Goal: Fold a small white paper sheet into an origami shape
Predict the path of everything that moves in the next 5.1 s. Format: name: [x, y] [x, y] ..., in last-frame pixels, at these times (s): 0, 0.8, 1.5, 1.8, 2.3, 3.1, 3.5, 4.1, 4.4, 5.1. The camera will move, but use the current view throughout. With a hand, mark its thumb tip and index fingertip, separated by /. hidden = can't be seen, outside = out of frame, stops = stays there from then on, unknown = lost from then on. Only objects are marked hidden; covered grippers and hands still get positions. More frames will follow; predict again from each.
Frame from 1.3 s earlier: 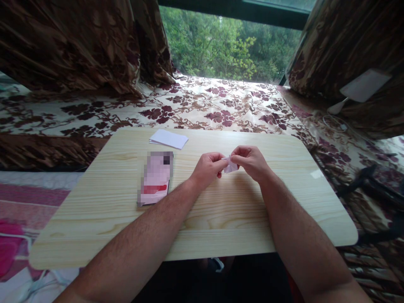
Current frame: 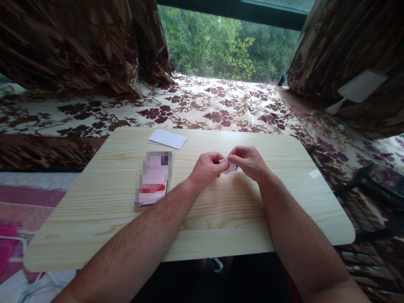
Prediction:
small folded white paper: [230, 165] [228, 165] [230, 166] [229, 167] [227, 164] [226, 162] [226, 163] [221, 154] stops
left hand: [230, 164]/[227, 167] [231, 163]/[226, 166] [229, 164]/[225, 167] [229, 164]/[226, 166] [227, 159]/[224, 163] [227, 157]/[222, 162] [228, 157]/[222, 162] [220, 151]/[216, 156] [223, 152]/[219, 155] [227, 156]/[223, 162]
right hand: [229, 159]/[229, 161] [228, 158]/[228, 161] [228, 160]/[229, 162] [227, 161]/[229, 162] [226, 157]/[229, 160] [224, 158]/[227, 162] [224, 158]/[227, 163] [225, 155]/[227, 157] [226, 155]/[229, 159] [226, 156]/[228, 151]

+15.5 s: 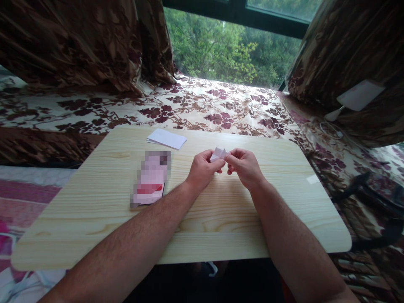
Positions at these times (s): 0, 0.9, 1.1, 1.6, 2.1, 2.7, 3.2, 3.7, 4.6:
left hand: [225, 161]/[225, 160] [225, 160]/[223, 161] [225, 159]/[223, 160] [227, 162]/[224, 164] [227, 163]/[222, 166] [228, 164]/[221, 167] [221, 155]/[216, 155] [221, 155]/[220, 156] [223, 156]/[220, 157]

